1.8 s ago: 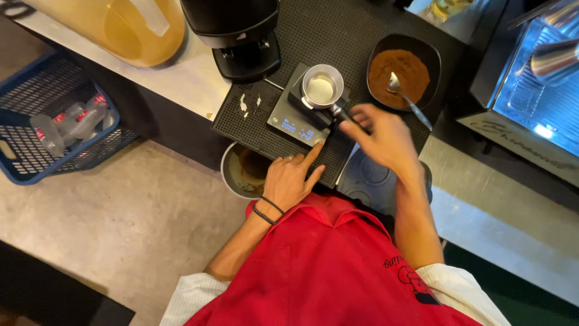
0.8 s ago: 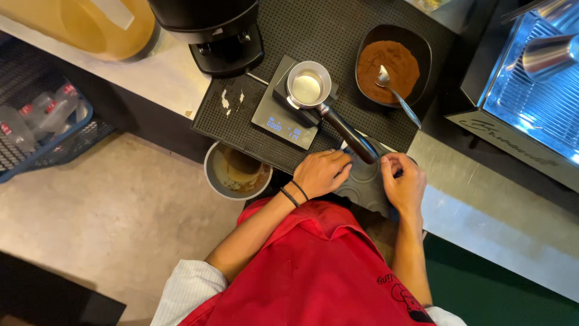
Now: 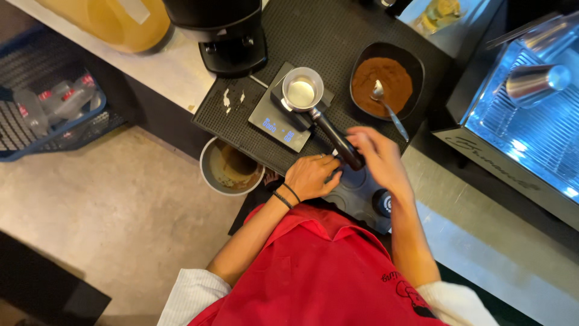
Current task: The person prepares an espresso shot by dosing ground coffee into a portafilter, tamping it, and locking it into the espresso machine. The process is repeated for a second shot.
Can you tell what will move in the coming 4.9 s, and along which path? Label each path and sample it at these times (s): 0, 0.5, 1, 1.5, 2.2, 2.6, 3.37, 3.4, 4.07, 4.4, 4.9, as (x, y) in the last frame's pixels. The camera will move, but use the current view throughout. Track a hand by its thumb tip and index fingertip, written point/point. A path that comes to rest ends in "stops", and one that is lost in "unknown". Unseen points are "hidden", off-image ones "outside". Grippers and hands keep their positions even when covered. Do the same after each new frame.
steel portafilter with black handle: (313, 108) (348, 53) outside outside stops
left hand: (341, 174)/(336, 169) (343, 174)/(341, 169) (339, 171)/(337, 170) (338, 145)/(338, 149) (357, 144)/(360, 130) (367, 171)/(376, 160) (392, 186)/(396, 172) (392, 186)/(395, 171) (400, 192)/(396, 178) (396, 182)/(396, 175) (357, 163)/(359, 162)
right hand: (360, 135)/(349, 131) (346, 92)/(337, 90) (347, 12)/(345, 22) (342, 20)/(356, 20) (398, 161)/(397, 156) (391, 160)/(390, 153) (447, 205)/(449, 199) (447, 205)/(449, 199) (446, 205)/(446, 200) (445, 205)/(446, 199) (434, 206)/(435, 202)

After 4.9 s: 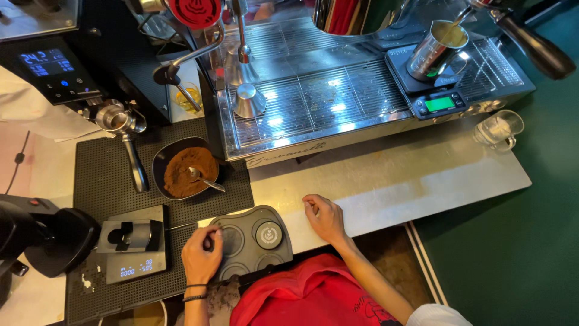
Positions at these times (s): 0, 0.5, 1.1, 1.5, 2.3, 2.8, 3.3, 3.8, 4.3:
right hand: (307, 205)/(305, 202) (307, 205)/(305, 201) (303, 203)/(301, 200) (291, 208)/(289, 205) stops

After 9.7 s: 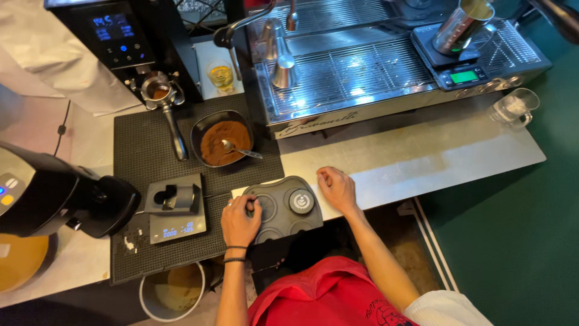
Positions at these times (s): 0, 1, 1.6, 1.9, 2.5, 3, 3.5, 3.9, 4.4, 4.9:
left hand: (256, 202)/(255, 200) (377, 172)/(375, 168) (387, 168)/(384, 165) (405, 156)/(406, 154) (422, 147)/(422, 147) (382, 172)/(379, 170) (283, 211)/(279, 208) (252, 217)/(248, 211) (246, 210)/(244, 208) (245, 210)/(243, 211)
right hand: (320, 177)/(318, 174) (390, 163)/(388, 160) (405, 153)/(403, 150) (567, 43)/(569, 32) outside (382, 169)/(376, 167) (319, 181)/(313, 181) (311, 167)/(306, 165) stops

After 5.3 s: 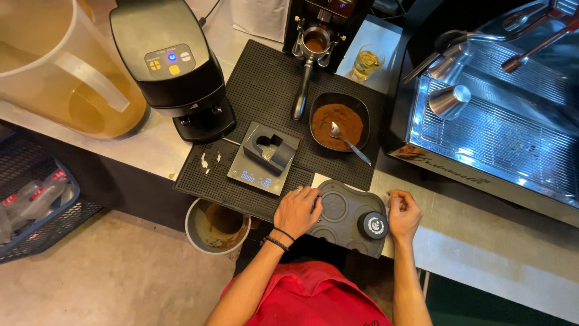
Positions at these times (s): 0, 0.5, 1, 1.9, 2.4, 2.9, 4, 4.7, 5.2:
left hand: (320, 199)/(317, 199) (318, 199)/(316, 201) (316, 200)/(319, 197) (316, 199)/(319, 196) (316, 199)/(319, 196) (323, 202)/(323, 192) stops

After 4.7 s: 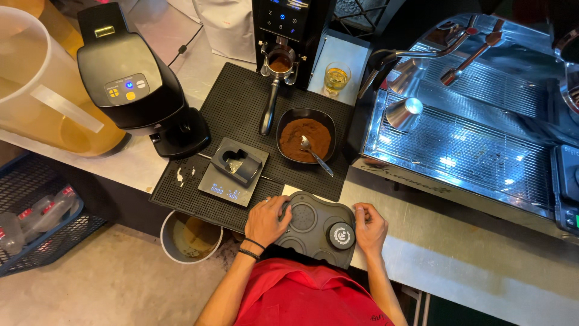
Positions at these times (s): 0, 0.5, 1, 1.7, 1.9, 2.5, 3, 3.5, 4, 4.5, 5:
left hand: (289, 208)/(289, 202) (289, 208)/(289, 201) (289, 208)/(290, 202) (289, 208)/(289, 202) (288, 208)/(289, 201) (289, 208)/(289, 202) (289, 208)/(290, 202) (288, 208)/(289, 202) (288, 208)/(289, 202) (289, 208)/(289, 201) (274, 209)/(274, 201)
right hand: (360, 207)/(355, 208) (360, 207)/(355, 208) (360, 208)/(354, 209) (360, 207)/(354, 208) (361, 207)/(355, 208) (360, 207)/(355, 208) (361, 207)/(355, 208) (361, 207)/(355, 208) (361, 207)/(355, 208) (358, 206)/(353, 203) (287, 145)/(288, 135)

